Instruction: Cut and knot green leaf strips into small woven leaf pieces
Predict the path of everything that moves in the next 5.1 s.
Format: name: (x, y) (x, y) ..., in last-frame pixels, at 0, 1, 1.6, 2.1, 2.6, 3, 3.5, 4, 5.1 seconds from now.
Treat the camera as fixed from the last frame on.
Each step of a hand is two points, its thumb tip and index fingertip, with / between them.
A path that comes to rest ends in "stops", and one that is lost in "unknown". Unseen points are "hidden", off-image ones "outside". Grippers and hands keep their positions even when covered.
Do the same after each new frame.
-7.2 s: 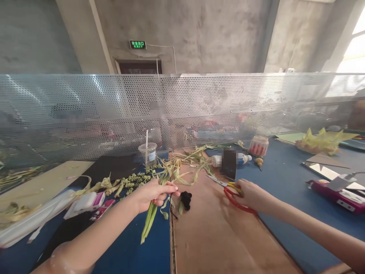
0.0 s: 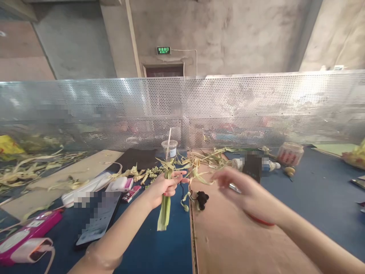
bunch of green leaf strips: (167, 193) (172, 199) (183, 202) (186, 193) (185, 194) (184, 194) (185, 197) (187, 198) (193, 195)
short piece of black string: hidden (181, 200) (193, 176) (194, 184) (153, 239) (169, 223) (197, 201) (199, 208) (191, 184)
left hand: (183, 178)/(187, 174) (188, 180)/(186, 185) (194, 186)/(198, 197) (191, 189)/(191, 196) unknown
right hand: (216, 195)/(212, 185) (189, 206)/(183, 213) (197, 179)/(199, 191) (216, 160)/(211, 167) (159, 235)/(164, 243) (173, 219)/(178, 230) (189, 183)/(195, 198) (189, 188)/(196, 201) (193, 182)/(195, 192)

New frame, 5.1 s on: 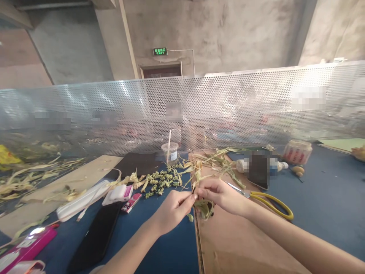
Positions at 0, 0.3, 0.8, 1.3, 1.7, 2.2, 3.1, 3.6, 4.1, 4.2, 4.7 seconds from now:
bunch of green leaf strips: (198, 207) (199, 208) (192, 208) (183, 221) (182, 222) (182, 219) stops
short piece of black string: (195, 194) (194, 198) (195, 202) (188, 224) (180, 226) (182, 225) (178, 227) (185, 217) (183, 220) (182, 218) (182, 216)
left hand: (195, 196)/(186, 212) (197, 199)/(190, 214) (194, 203)/(195, 210) (185, 226)/(184, 237) (186, 228)/(190, 234) (188, 227)/(189, 235) (189, 231)/(188, 239) (186, 224)/(189, 239) (182, 222)/(179, 240) stops
right hand: (198, 192)/(200, 202) (198, 195)/(200, 203) (202, 200)/(200, 205) (193, 225)/(194, 229) (193, 227)/(193, 233) (193, 222)/(190, 233) (189, 226)/(187, 232) (187, 225)/(187, 216) (183, 232)/(187, 225) (183, 233)/(187, 225) (186, 228)/(186, 229)

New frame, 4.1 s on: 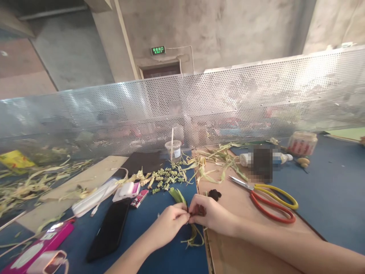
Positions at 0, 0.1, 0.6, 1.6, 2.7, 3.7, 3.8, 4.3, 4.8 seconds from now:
left hand: (189, 213)/(186, 229) (188, 213)/(185, 229) (187, 212)/(185, 227) (186, 212)/(185, 227) (189, 212)/(190, 216) stops
right hand: (190, 222)/(193, 216) (189, 222)/(193, 216) (193, 218)/(192, 220) (195, 219)/(194, 224) (197, 213)/(196, 213) (198, 216)/(198, 216) (198, 217)/(198, 216) (195, 217)/(197, 215) (193, 214)/(197, 215)

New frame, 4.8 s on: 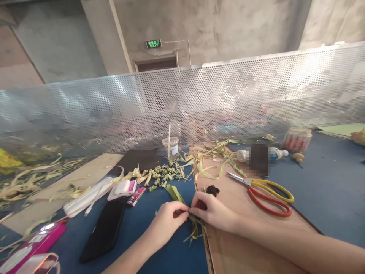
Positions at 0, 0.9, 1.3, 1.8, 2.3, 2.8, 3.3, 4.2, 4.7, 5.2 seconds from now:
left hand: (188, 213)/(191, 215) (188, 211)/(189, 217) (187, 212)/(189, 217) (187, 214)/(189, 217) (188, 217)/(189, 223) (187, 218)/(190, 223) (187, 218)/(190, 224) (187, 217)/(186, 222) (184, 214)/(182, 220) (183, 214)/(181, 219)
right hand: (191, 212)/(195, 212) (195, 211)/(196, 211) (192, 211)/(191, 211) (198, 212)/(192, 212) (192, 210)/(195, 214) (191, 206)/(195, 214) (190, 213)/(190, 214) (194, 210)/(194, 213) (196, 206)/(196, 209) (197, 203)/(196, 206)

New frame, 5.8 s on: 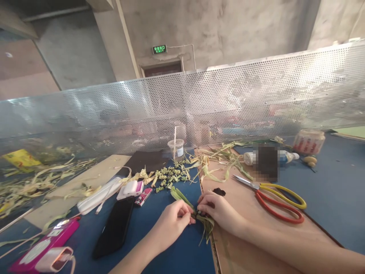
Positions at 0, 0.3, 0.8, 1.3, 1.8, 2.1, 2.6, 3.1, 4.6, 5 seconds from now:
bunch of green leaf strips: (193, 210) (192, 208) (194, 206) (194, 205) (195, 203) (197, 204) (190, 208) (189, 208) (190, 208) (190, 204)
short piece of black string: (196, 212) (195, 212) (196, 208) (197, 208) (197, 205) (201, 208) (193, 210) (191, 211) (193, 211) (193, 205)
small wad of black string: (219, 193) (219, 193) hidden hidden hidden hidden (224, 195) (227, 190) stops
left hand: (190, 212)/(191, 217) (191, 206)/(192, 211) (188, 205)/(188, 206) (188, 212)/(186, 223) (187, 212)/(187, 220) (188, 210)/(186, 217) (185, 209)/(186, 214) (186, 212)/(187, 219) (185, 199)/(188, 214) (191, 205)/(190, 205)
right hand: (200, 206)/(203, 214) (200, 203)/(204, 210) (204, 207)/(208, 209) (207, 204)/(211, 207) (209, 202)/(211, 205) (210, 202)/(211, 206) (222, 186)/(219, 187) (197, 214)/(197, 212) (202, 214)/(205, 218) (199, 205)/(198, 207)

